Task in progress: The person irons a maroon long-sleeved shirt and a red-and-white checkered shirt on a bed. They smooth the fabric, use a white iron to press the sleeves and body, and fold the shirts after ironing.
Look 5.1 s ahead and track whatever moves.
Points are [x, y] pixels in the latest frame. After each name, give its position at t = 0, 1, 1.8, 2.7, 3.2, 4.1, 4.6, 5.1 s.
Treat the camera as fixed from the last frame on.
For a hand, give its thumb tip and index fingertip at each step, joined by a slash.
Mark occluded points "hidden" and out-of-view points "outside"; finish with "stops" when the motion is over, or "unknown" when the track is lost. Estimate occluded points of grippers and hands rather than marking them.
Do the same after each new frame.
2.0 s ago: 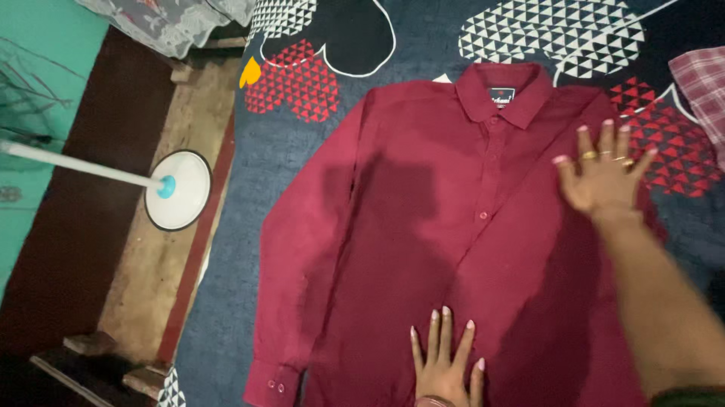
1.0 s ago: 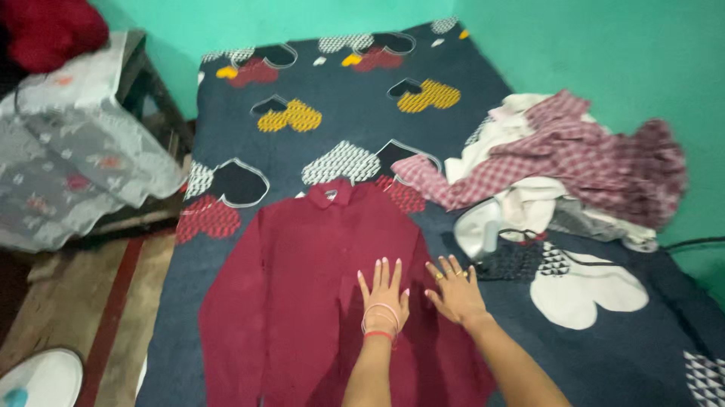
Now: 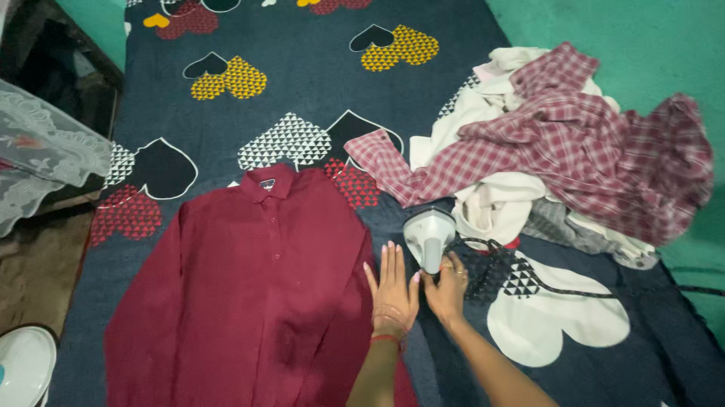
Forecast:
white clothes iron: [429, 237] [346, 234] [343, 205] [333, 301] [318, 288] [314, 363] [304, 349] [286, 352]
left hand: [416, 276]/[396, 249] [307, 337]/[291, 314] [309, 338]/[293, 315] [302, 341]/[290, 319] [298, 341]/[288, 318] [257, 390]/[254, 362] [255, 390]/[252, 362] [257, 387]/[248, 359]
right hand: [425, 271]/[441, 254] [336, 214]/[355, 208] [330, 179]/[350, 173] [320, 278]/[343, 264] [300, 265]/[323, 258] [299, 341]/[322, 326] [284, 334]/[308, 316] [267, 335]/[291, 318]

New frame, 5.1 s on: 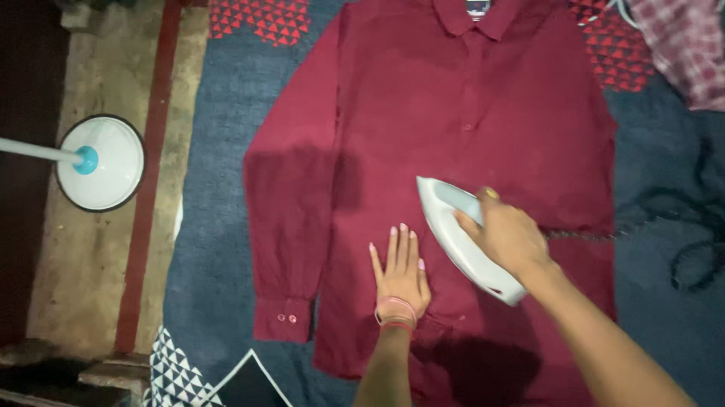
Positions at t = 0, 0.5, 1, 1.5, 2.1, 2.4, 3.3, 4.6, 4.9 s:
white clothes iron: [469, 237] [463, 268] [478, 301] [511, 311] outside [722, 126] [701, 107] stops
left hand: [420, 263]/[409, 231] [424, 262]/[403, 229] [419, 263]/[397, 231] [420, 253]/[395, 226] [563, 264]/[541, 228] [559, 260]/[537, 224] [540, 248]/[524, 212] [292, 199]/[304, 203] [295, 180]/[331, 185]
right hand: [459, 214]/[485, 200] [447, 254]/[473, 237] [458, 295]/[482, 272] [491, 294]/[513, 269] outside [694, 153]/outside [549, 299]/[559, 279] [322, 253]/[343, 244] [350, 247]/[353, 241]

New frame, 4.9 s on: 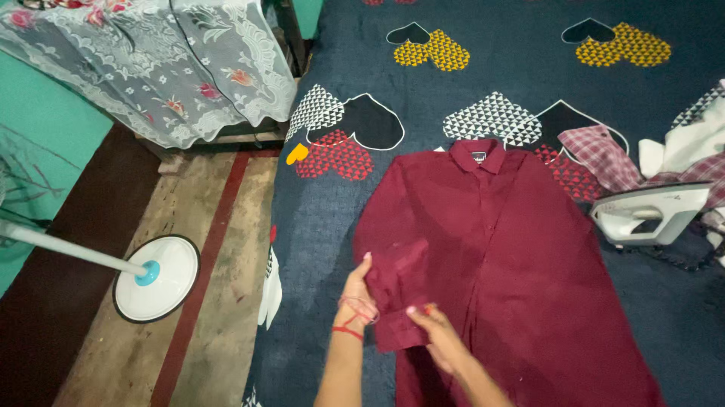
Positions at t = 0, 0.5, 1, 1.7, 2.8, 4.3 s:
white clothes iron: [648, 215] [648, 215] [648, 215] [648, 215] [648, 215] [529, 281]
left hand: [370, 254]/[392, 262] [501, 328]/[485, 324] [464, 292]/[450, 290] [417, 241]/[409, 227] [496, 281]/[484, 255] [427, 272]/[415, 250]
right hand: [411, 311]/[410, 308] [588, 359]/[583, 326] [584, 375]/[574, 345] [466, 197]/[466, 194] [546, 321]/[564, 300] [532, 276]/[540, 264]

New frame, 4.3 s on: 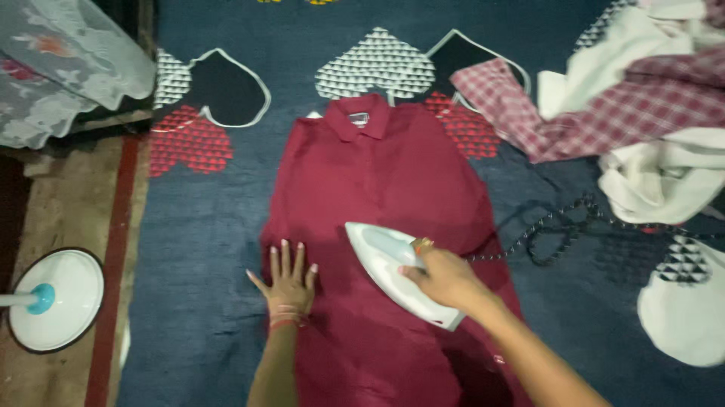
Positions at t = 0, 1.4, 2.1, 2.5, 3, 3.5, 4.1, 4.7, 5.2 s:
maroon long-sleeved shirt: [383, 254] [383, 254] [383, 254] [383, 254] [383, 254] [383, 254] [383, 254] [383, 254] [385, 228]
white clothes iron: [402, 271] [331, 215] [399, 301] [412, 279] [442, 289] [574, 306] [548, 191] [560, 179] [560, 179]
left hand: [314, 266]/[298, 242] [302, 258]/[289, 237] [303, 260]/[289, 237] [310, 264]/[289, 242] [395, 286]/[377, 261] [414, 301]/[382, 264] [417, 298]/[384, 262] [339, 218]/[312, 193] [299, 164]/[271, 155]
right hand: [403, 267]/[418, 246] [314, 193]/[339, 172] [395, 283]/[421, 290] [408, 251]/[431, 252] [444, 263]/[467, 270] [568, 296]/[593, 286] [519, 220]/[538, 209] [419, 212]/[423, 185] [418, 139]/[437, 125]

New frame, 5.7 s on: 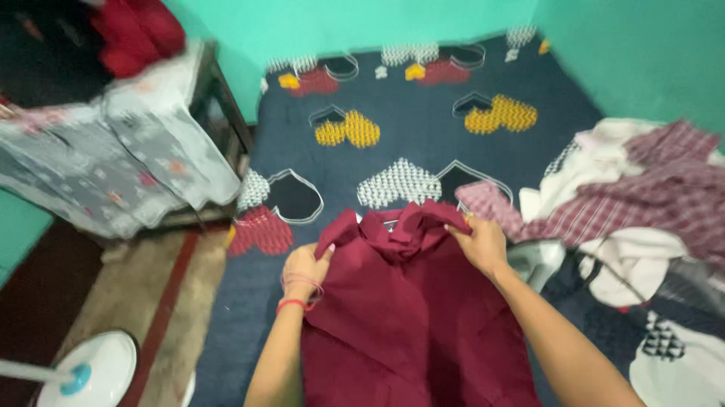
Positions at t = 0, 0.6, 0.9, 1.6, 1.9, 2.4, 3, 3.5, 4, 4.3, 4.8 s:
maroon long-sleeved shirt: [413, 322] outside hidden hidden hidden outside outside outside [146, 169] [217, 131] [275, 129]
left hand: [333, 246]/[325, 246] outside unknown

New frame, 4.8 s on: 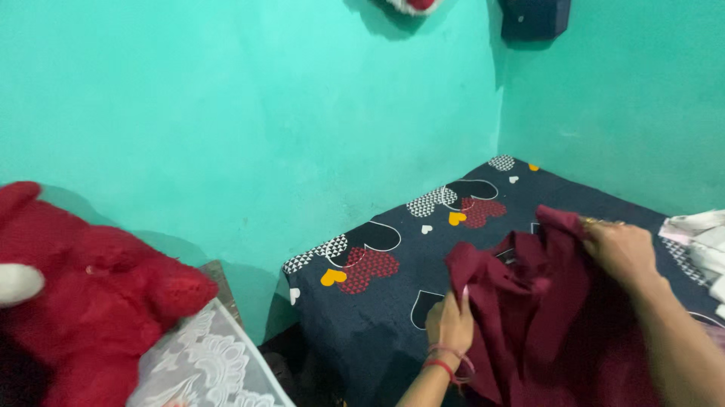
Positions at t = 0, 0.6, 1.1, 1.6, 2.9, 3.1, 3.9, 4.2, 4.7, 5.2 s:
maroon long-sleeved shirt: [561, 339] [435, 300] [437, 322] [441, 334] [449, 342] [448, 339] [461, 329] stops
left hand: [467, 291]/[461, 295] [370, 289]/[359, 277] [366, 270]/[365, 247] [415, 252]/[411, 250] [408, 287]/[409, 269] [408, 271]/[409, 252] [389, 293]/[382, 276] [426, 269]/[420, 245] [435, 291]/[428, 258] [477, 329]/[461, 288]
right hand: [584, 241]/[587, 226] [441, 234]/[442, 230] [503, 313]/[512, 312] [563, 353]/[576, 351] [518, 391]/[511, 389] [529, 344]/[536, 334] [455, 327]/[471, 309] [440, 281]/[455, 261] [450, 289]/[468, 263] [493, 325]/[506, 285]

